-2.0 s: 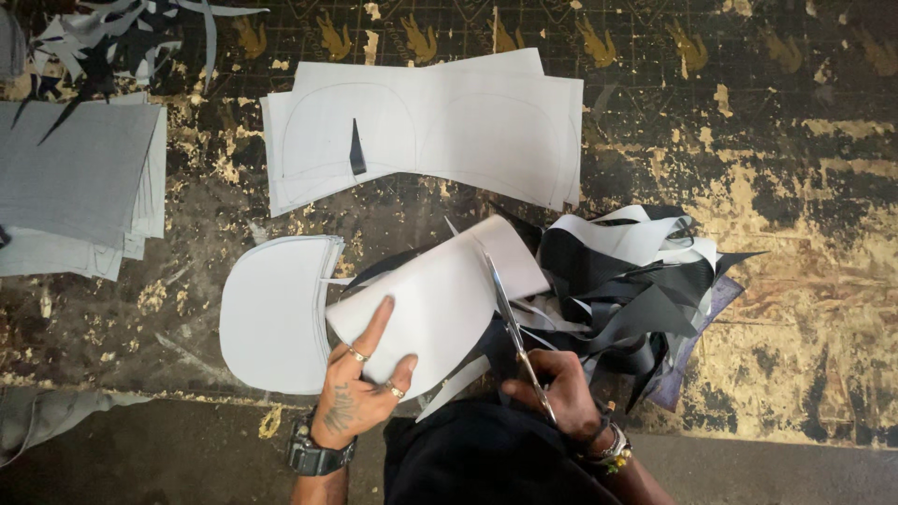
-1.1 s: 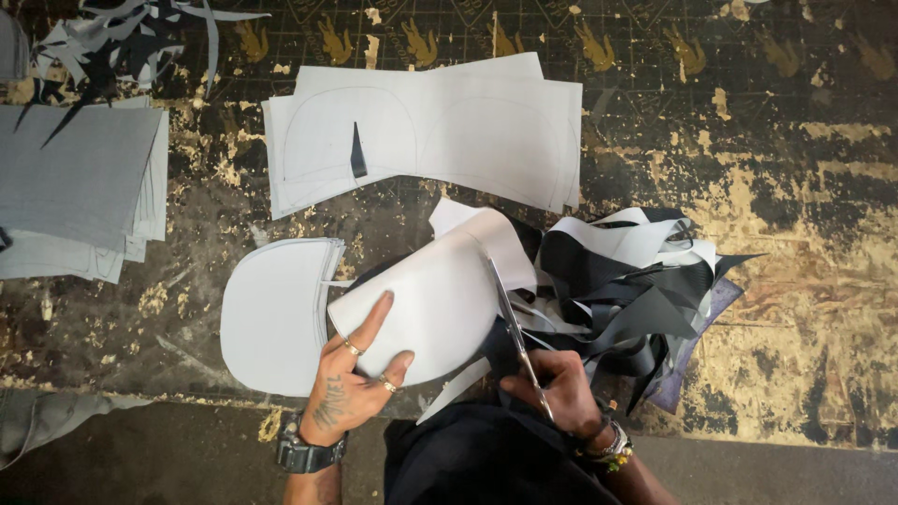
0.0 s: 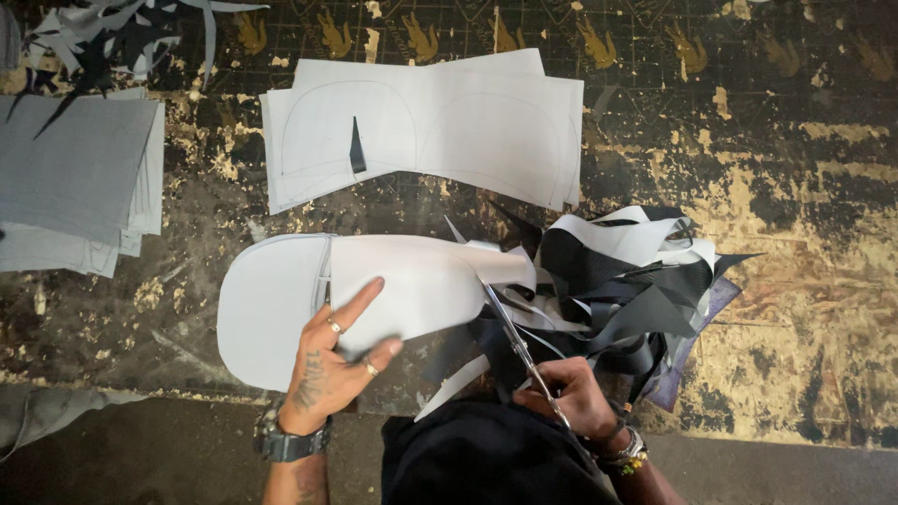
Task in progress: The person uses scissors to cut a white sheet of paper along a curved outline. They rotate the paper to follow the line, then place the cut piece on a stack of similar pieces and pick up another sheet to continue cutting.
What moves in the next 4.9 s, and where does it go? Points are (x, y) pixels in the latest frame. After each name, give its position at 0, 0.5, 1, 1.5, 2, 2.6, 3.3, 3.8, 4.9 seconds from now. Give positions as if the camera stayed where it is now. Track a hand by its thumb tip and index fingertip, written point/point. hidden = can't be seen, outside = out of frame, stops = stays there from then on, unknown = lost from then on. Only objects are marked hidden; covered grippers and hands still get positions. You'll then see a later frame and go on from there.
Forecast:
metal scissors: (519, 346) (520, 357) (514, 363) (513, 362) (520, 358) (510, 354) (512, 359) (509, 361) (543, 341)
white rounded paper piece: (407, 290) (418, 306) (413, 328) (422, 341) (434, 318) (441, 336) (441, 340) (444, 362) (245, 245)
left hand: (394, 343)/(376, 287) (406, 342)/(380, 278) (397, 358)/(392, 289) (408, 370)/(417, 301) (421, 356)/(419, 296) (428, 371)/(445, 312) (427, 370)/(443, 314) (425, 384)/(452, 330) (198, 318)/(188, 321)
right hand: (519, 398)/(532, 395) (515, 409)/(535, 398) (519, 414)/(538, 403) (518, 413)/(549, 402) (539, 420)/(538, 398) (529, 416)/(529, 391) (516, 410)/(539, 395) (514, 411)/(539, 399) (532, 382)/(543, 387)

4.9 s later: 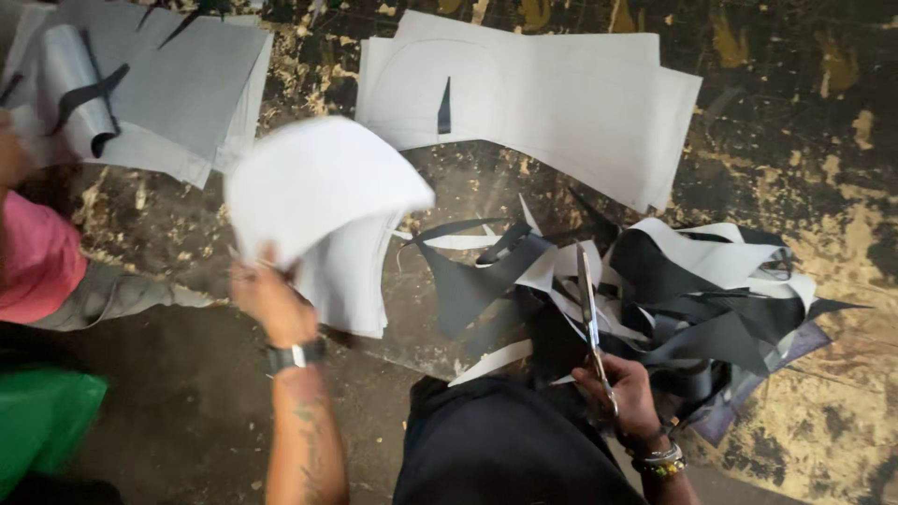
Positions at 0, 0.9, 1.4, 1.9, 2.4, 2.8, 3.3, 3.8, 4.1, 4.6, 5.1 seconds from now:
metal scissors: (593, 337) (576, 326) (585, 326) (594, 318) (611, 333) (621, 353) (629, 358) (643, 358) (551, 359) (580, 354) (580, 351)
white rounded paper piece: (316, 182) (346, 265) (356, 263) (361, 266) stops
small black triangular scrap: (445, 109) (445, 109) (445, 109) (445, 109) (445, 109) (505, 185) hidden hidden hidden hidden hidden
pile of black and white scraps: (673, 316) (673, 316) (673, 316) (673, 316) (673, 316) (673, 316) (689, 325) (674, 302) (658, 303) stops
left hand: (269, 246)/(258, 247) (360, 312)/(369, 329) (318, 294)/(319, 303) (324, 296)/(322, 312) (428, 191)/(422, 185) (529, 255)/(528, 235) (534, 313)/(534, 294) (591, 242)/(576, 242) (419, 173)/(404, 165) (417, 163)/(394, 153) (409, 164)/(404, 159)
right hand: (574, 375)/(585, 382) (570, 371)/(577, 378) (575, 362)/(586, 373) (581, 354)/(592, 368) (592, 366)/(598, 379) (599, 378)/(603, 393) (598, 381)/(604, 396) (593, 382)/(604, 396) (546, 389)/(557, 385) (565, 382)/(584, 394) (564, 381)/(584, 398)

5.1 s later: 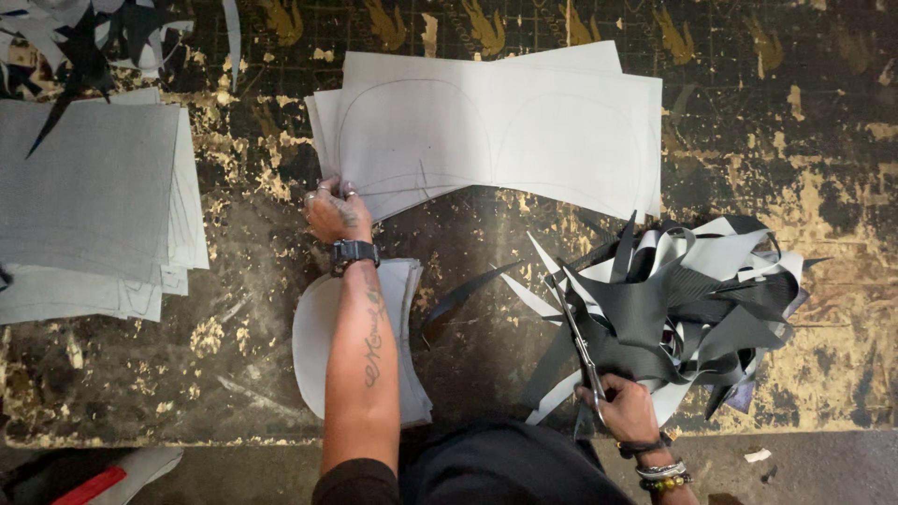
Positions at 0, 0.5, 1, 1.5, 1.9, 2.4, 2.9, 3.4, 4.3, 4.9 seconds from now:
metal scissors: (584, 353) (582, 354) (580, 356) (583, 360) (575, 358) (538, 370) (527, 368) (527, 364) (519, 360) (522, 353)
white sheet with curved outline: (494, 135) (492, 138) (499, 171) (507, 167) (508, 184) (501, 221) (478, 226) (470, 236) (455, 254) (453, 256)
left hand: (347, 186)/(340, 181) (358, 193)/(354, 190) (411, 263)/(399, 247) (441, 232)/(420, 228) (427, 246)/(385, 224) (425, 259)/(419, 274) (419, 252)/(423, 252) (414, 259)/(433, 252) (429, 272)/(440, 276) (440, 271)/(444, 279)
right hand: (579, 389)/(599, 398) (580, 392)/(598, 397) (576, 391)/(589, 390) (577, 389)/(592, 391) (571, 396)/(582, 394) (555, 398)/(548, 395) (542, 402)/(536, 404) (539, 405)/(526, 396) (521, 416)/(532, 402) (520, 405)/(539, 408)

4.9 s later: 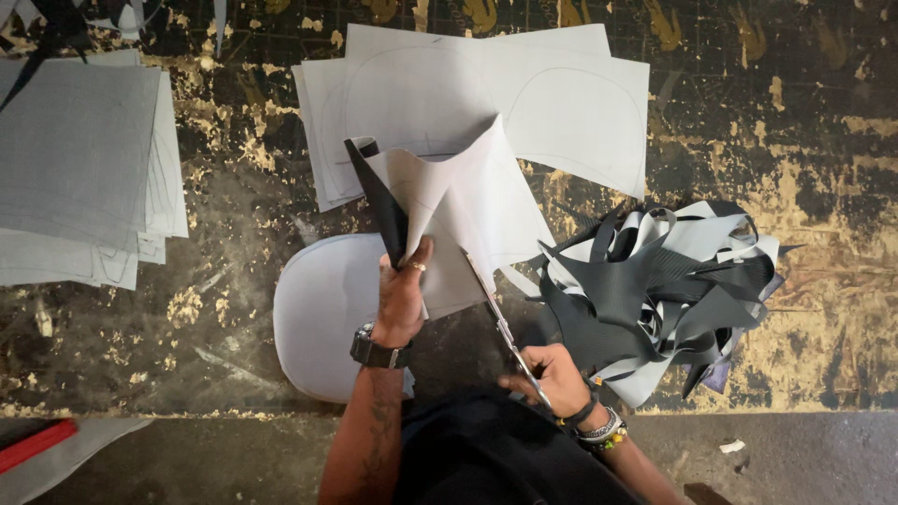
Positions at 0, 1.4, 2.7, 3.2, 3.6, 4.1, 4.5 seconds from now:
metal scissors: (505, 331) (518, 317) (510, 320) (511, 318) (519, 309) (523, 307) (526, 306)
white sheet with curved outline: (442, 217) (457, 229) (439, 215) (434, 221) (432, 228) (426, 240) (423, 247)
left hand: (427, 243)/(431, 253) (400, 260)/(428, 240) (419, 230)/(431, 206) (421, 228)/(427, 209) (439, 236)/(440, 215) (453, 247)/(449, 231) (452, 255)/(451, 243)
right hand: (503, 381)/(521, 384) (505, 362)/(524, 369) (489, 368)/(512, 376) (490, 357)/(513, 367) (493, 351)/(519, 356) (497, 347)/(522, 354) (504, 354)/(525, 357)

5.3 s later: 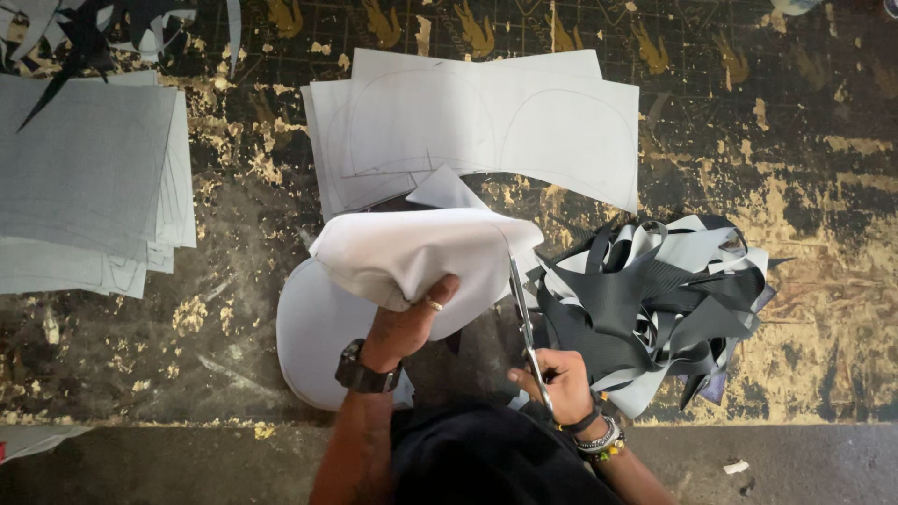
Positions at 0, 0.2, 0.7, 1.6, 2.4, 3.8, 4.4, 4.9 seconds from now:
metal scissors: (526, 330) (527, 327) (529, 325) (538, 327) (506, 353) (515, 336) (517, 337) (526, 336)
white sheet with curved outline: (428, 264) (435, 267) (445, 265) (455, 261) (427, 249) (435, 255) (435, 256) (442, 257)
left hand: (454, 283)/(453, 269) (460, 293)/(455, 267) (466, 307)/(461, 283) (431, 283)/(418, 256) (400, 246)/(423, 223) (421, 259)/(422, 237) (428, 268)/(435, 250) (454, 264)/(456, 261)
right hand: (511, 375)/(536, 384) (513, 374)/(533, 379) (510, 375)/(527, 381) (514, 363)/(539, 380) (494, 389)/(523, 395) (498, 385)/(506, 370) (500, 382)/(524, 387) (508, 381)/(535, 382)

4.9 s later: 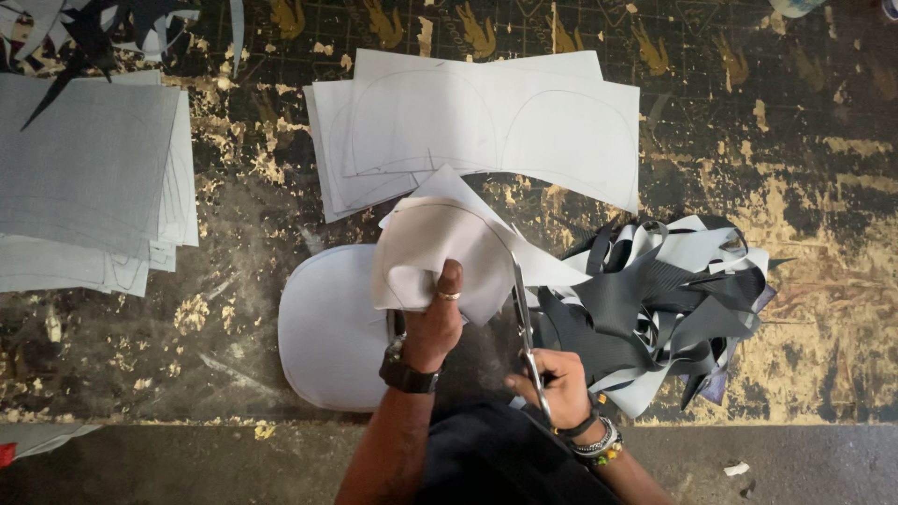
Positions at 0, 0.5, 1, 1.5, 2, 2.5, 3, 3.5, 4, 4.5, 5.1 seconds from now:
metal scissors: (526, 337) (528, 335) (529, 334) (536, 336) (535, 338) (537, 330) (536, 330) (534, 324) (550, 317) (548, 319) (527, 333)
white sheet with curved outline: (443, 257) (450, 264) (459, 281) (456, 284) (462, 297) (468, 301) (460, 312) (463, 324) (400, 233) (406, 258) (446, 255)
left hand: (456, 264)/(458, 261) (462, 273)/(460, 267) (472, 291)/(471, 276) (419, 276)/(382, 233) (442, 271)/(444, 255) (470, 301)/(458, 255) (478, 310)/(473, 269) (480, 326)/(482, 281) (384, 258)/(347, 236) (402, 312)/(391, 308) (465, 309)/(473, 292)
right hand: (507, 381)/(535, 383) (511, 386)/(538, 379) (511, 384)/(533, 380) (522, 382)/(543, 388) (520, 387)/(540, 390) (523, 378)/(545, 376) (521, 381)/(541, 377) (521, 383)/(533, 367) (531, 361)/(542, 367) (530, 361)/(542, 372) (516, 380)/(532, 390)

